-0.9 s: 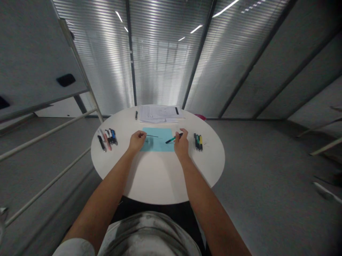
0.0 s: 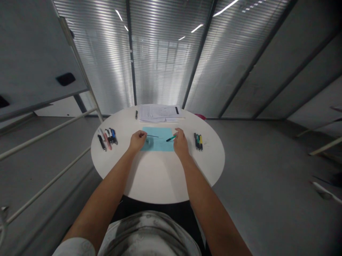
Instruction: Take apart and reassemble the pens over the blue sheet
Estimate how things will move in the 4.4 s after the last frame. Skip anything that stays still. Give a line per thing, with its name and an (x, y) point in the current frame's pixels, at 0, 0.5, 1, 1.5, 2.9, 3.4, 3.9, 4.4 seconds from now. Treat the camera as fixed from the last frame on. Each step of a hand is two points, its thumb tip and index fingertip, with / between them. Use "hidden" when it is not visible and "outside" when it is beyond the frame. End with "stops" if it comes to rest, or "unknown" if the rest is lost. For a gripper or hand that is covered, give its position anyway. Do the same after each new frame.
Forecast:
green pen barrel: (174, 138) (177, 138) (176, 136) (180, 134) (173, 139) stops
thin ink refill: (152, 136) (152, 136) (152, 138) (154, 138) (154, 138) (157, 138) (167, 136) (165, 139)
right hand: (178, 135)/(175, 129) (175, 133)/(179, 128) (176, 133)/(184, 125) (179, 132)/(188, 126) (173, 142)/(175, 136) (166, 141)/(164, 139) (174, 140)/(172, 139) (175, 138)/(174, 139)

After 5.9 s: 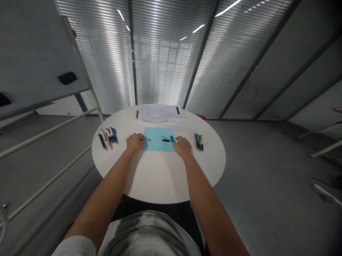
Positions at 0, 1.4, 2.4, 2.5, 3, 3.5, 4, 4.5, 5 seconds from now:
green pen barrel: (173, 139) (180, 132) (169, 143) (172, 139) (176, 136) (174, 136) (176, 138) (177, 138) (173, 137)
black pen grip sleeve: (166, 140) (166, 140) (166, 140) (166, 140) (163, 140) (159, 141) (158, 141) (156, 140) (154, 139)
left hand: (142, 140)/(143, 137) (142, 140)/(143, 137) (142, 139)/(143, 137) (142, 137)/(143, 135) (162, 142)/(164, 139) (162, 140)/(163, 139) (162, 140)/(164, 139) (163, 140)/(164, 139) (161, 138)/(163, 135)
right hand: (176, 143)/(177, 139) (180, 137)/(179, 133) (173, 143)/(170, 141) (172, 140)/(170, 138) (165, 136)/(166, 139) (165, 137)/(166, 140) (173, 131)/(168, 136) (167, 137)/(166, 137) (172, 134)/(166, 135)

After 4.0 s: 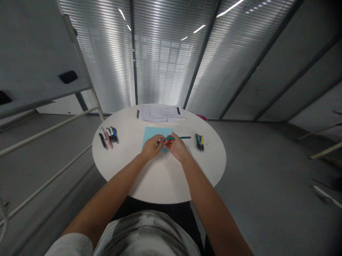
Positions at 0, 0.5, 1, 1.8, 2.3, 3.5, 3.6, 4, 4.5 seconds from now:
green pen barrel: (177, 138) (177, 139) (174, 137) (159, 142) (168, 134) (168, 141) (167, 141) stops
black pen grip sleeve: (159, 142) (157, 141) (155, 139) hidden hidden (147, 136) (150, 137) (153, 140) (156, 135)
left hand: (163, 141)/(165, 139) (163, 140)/(165, 139) (161, 138)/(163, 135) (153, 131)/(151, 130) (151, 132)/(150, 129) (152, 136)/(153, 133) (155, 137)/(156, 134) (160, 141)/(160, 141) (156, 134)/(155, 135)
right hand: (174, 131)/(169, 137) (168, 137)/(167, 138) (173, 135)/(167, 135) (159, 145)/(159, 143) (168, 140)/(167, 139) (165, 142)/(165, 141) stops

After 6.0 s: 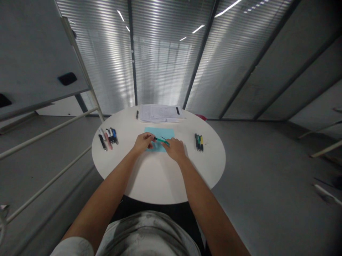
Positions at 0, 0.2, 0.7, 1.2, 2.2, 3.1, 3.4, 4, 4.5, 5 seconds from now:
green pen barrel: (164, 142) (163, 144) (164, 144) (164, 144) (165, 142) (172, 141) (172, 141) (167, 139) (166, 141) (164, 142)
thin ink refill: (165, 139) (165, 139) (165, 139) (165, 139) (165, 139) (165, 139) (165, 139) (157, 135) (151, 132) (150, 132)
black pen grip sleeve: (154, 138) (155, 140) (156, 139) (157, 141) (160, 137) (168, 138) (168, 138) (164, 135) (161, 137) (159, 139)
left hand: (155, 136)/(154, 138) (155, 137)/(154, 139) (156, 137)/(154, 140) (158, 138)/(155, 143) (156, 138)/(157, 137) (136, 132)/(139, 131) (138, 133)/(140, 132) (160, 141)/(161, 139) (154, 133)/(153, 136) (152, 132)/(151, 134)
right hand: (162, 143)/(166, 144) (161, 144)/(164, 146) (161, 144)/(163, 148) (160, 145)/(162, 146) (162, 141)/(160, 142) (170, 143)/(172, 142) (172, 143)/(173, 143) (164, 139)/(163, 138) (162, 140)/(160, 139) (162, 141)/(158, 135)

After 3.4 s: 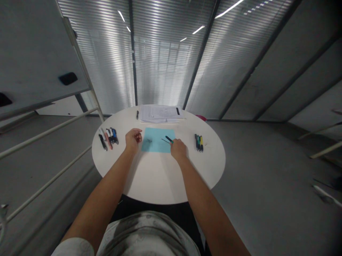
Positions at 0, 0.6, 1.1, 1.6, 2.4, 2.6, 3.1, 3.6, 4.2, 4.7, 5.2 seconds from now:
green pen barrel: (172, 141) (167, 139) (165, 141) stops
thin ink refill: (166, 141) (157, 135) (151, 132) (150, 132) (152, 132) (153, 133) hidden hidden hidden hidden hidden
black pen grip sleeve: (168, 138) (164, 135) (161, 137) stops
left hand: (138, 133)/(140, 132) (160, 140)/(161, 139) (154, 133)/(153, 136) (152, 132)/(151, 134) (155, 135)/(154, 136) (157, 137)/(156, 138) (156, 136)/(157, 136) (155, 136)/(157, 136) (156, 136)/(157, 136) (152, 135)/(154, 132) (146, 140)/(148, 138)
right hand: (172, 143)/(173, 143) (164, 139)/(163, 138) (162, 140)/(160, 139) (161, 141)/(158, 135) (161, 142)/(158, 139) (161, 142)/(160, 144) (161, 141)/(161, 145) (161, 141)/(160, 145) (160, 142)/(160, 144) (161, 141)/(160, 143) (162, 141)/(162, 143)

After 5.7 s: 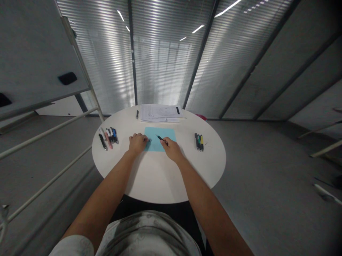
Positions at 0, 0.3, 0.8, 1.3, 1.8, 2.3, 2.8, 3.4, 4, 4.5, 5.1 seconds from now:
small pen tip cone: (149, 140) (149, 135) (150, 135) (151, 136) (152, 136) (154, 135) stops
left hand: (148, 140)/(148, 140) (149, 135)/(147, 135) (150, 134)/(150, 133) (152, 135)/(150, 135) (152, 136)/(152, 135) (152, 136)/(154, 134) (154, 136)/(154, 135) stops
right hand: (162, 141)/(161, 143) (162, 141)/(161, 143) (162, 142)/(161, 142) (161, 141)/(158, 136) (161, 142)/(157, 135) (162, 142)/(158, 135) (162, 143)/(158, 136) (161, 144)/(158, 140) (161, 144)/(161, 142) stops

